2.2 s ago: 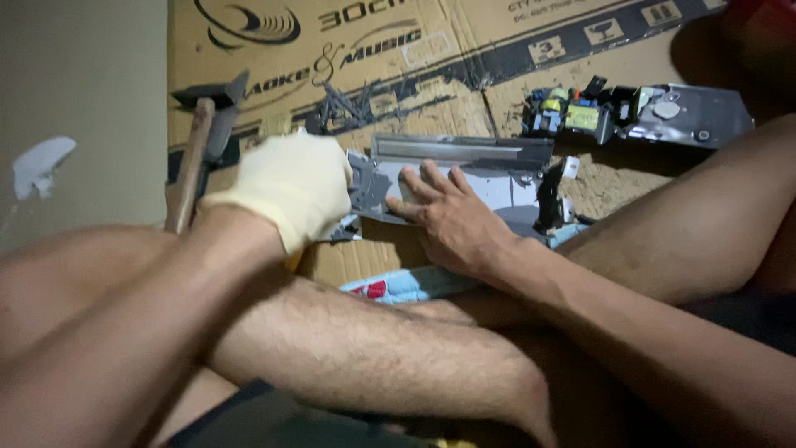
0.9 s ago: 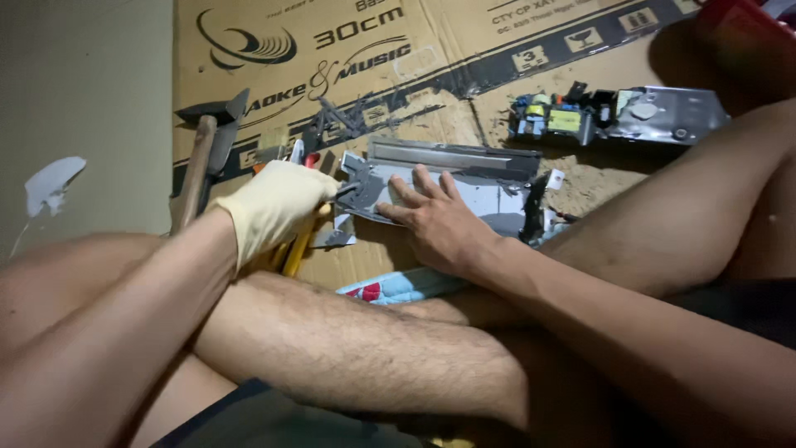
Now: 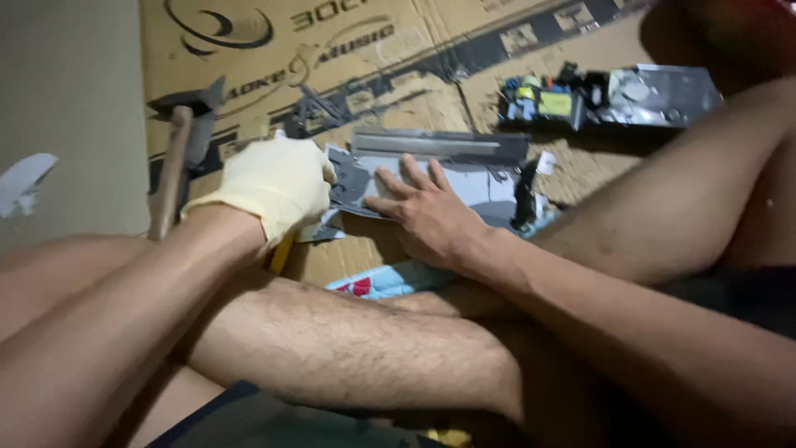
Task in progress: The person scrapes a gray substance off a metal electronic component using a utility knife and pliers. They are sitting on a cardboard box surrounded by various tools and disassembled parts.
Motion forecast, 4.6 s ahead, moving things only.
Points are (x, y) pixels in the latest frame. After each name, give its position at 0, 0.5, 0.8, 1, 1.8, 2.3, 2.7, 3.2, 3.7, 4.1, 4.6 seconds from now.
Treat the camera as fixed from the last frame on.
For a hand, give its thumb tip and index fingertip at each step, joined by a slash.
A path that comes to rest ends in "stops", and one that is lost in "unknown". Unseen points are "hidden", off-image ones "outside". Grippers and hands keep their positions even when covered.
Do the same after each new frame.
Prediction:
left hand: (338, 195)/(332, 194) (327, 188)/(342, 205) (331, 194)/(344, 199) (327, 191)/(340, 188) (324, 180)/(317, 172) (321, 169)/(330, 176) (343, 159)/(341, 174) (319, 178)/(321, 191) (328, 166)/(330, 180) (348, 161)/(349, 174) (318, 187)/(324, 196)

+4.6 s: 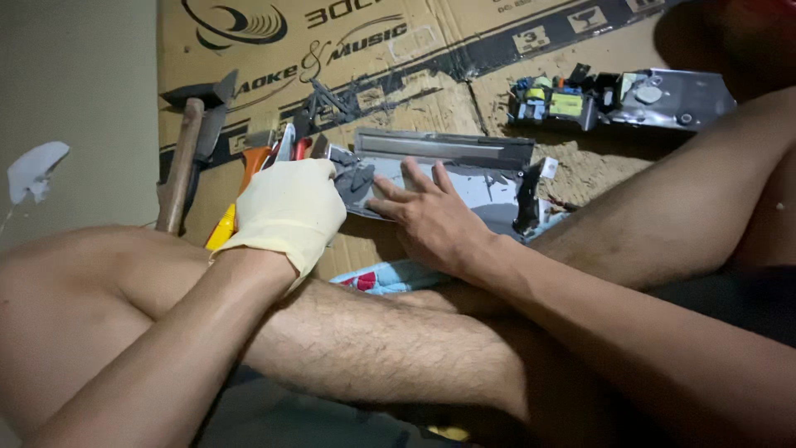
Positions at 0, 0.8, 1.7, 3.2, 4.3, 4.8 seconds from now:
left hand: (318, 183)/(324, 192) (339, 172)/(345, 181) (344, 189)/(352, 195) (334, 179)/(346, 184) (317, 189)/(335, 193) (329, 183)/(347, 188)

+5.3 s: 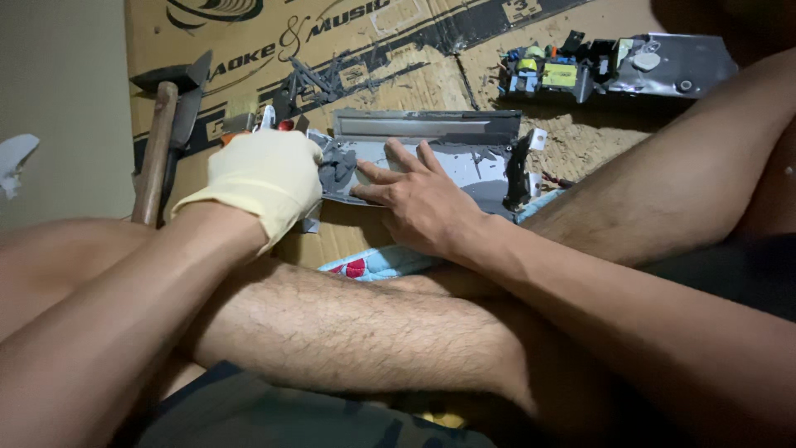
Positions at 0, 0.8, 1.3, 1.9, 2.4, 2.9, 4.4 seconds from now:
left hand: (305, 171)/(321, 175) (322, 186)/(335, 190) (311, 196)/(319, 201) (308, 197)/(310, 201) (316, 185)/(313, 187) (334, 161)/(326, 163) (310, 159)/(324, 159)

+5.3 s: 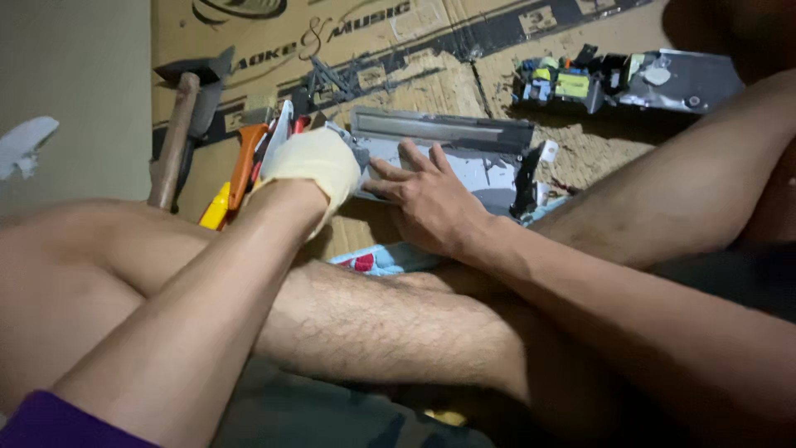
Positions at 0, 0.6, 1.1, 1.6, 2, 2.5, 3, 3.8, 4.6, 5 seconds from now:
left hand: (355, 136)/(363, 143) (354, 123)/(363, 132) (354, 128)/(362, 139) (347, 135)/(356, 147) (350, 138)/(359, 150) (342, 147)/(353, 161) (329, 151)/(340, 167) (322, 103)/(335, 120) (335, 152)/(345, 162) (347, 165)/(355, 173)

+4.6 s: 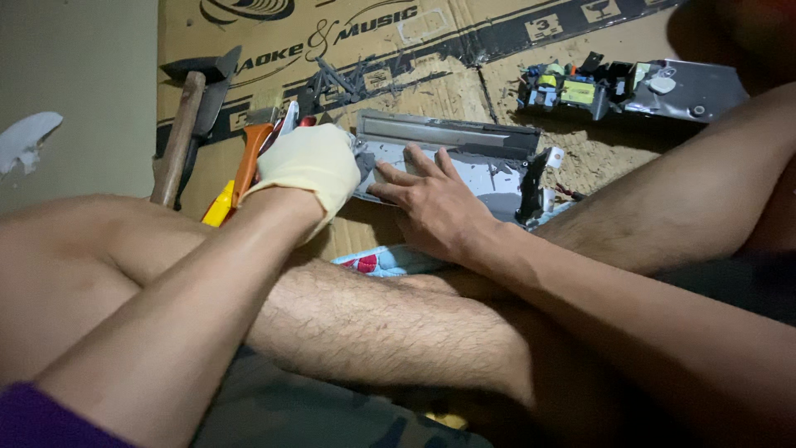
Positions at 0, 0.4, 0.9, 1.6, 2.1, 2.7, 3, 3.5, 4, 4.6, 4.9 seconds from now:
left hand: (336, 153)/(345, 163) (348, 166)/(355, 175) (343, 165)/(349, 174) (353, 160)/(358, 168) (352, 164)/(357, 171) (337, 170)/(340, 173) (315, 200)/(319, 203) (325, 210)/(328, 211) (340, 213)/(342, 213) (333, 206)/(334, 206) (314, 204)/(316, 204)

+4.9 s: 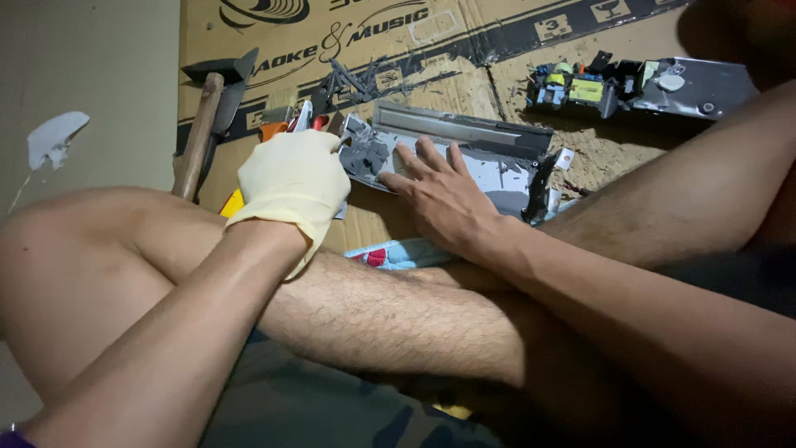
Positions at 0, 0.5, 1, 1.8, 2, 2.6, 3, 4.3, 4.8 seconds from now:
left hand: (328, 199)/(330, 199) (342, 195)/(343, 194) (275, 174)/(277, 173) (300, 156)/(320, 162) (311, 167)/(323, 169) (311, 166)/(323, 174) (314, 172)/(320, 177) (271, 171)/(254, 173) (322, 159)/(263, 166)
right hand: (410, 197)/(385, 178) (414, 200)/(381, 181) (412, 202)/(385, 183) (348, 147)/(336, 138) (342, 148)/(337, 147) (364, 146)/(362, 146) (394, 154)/(400, 149) (428, 145)/(426, 131) (427, 145)/(427, 132)

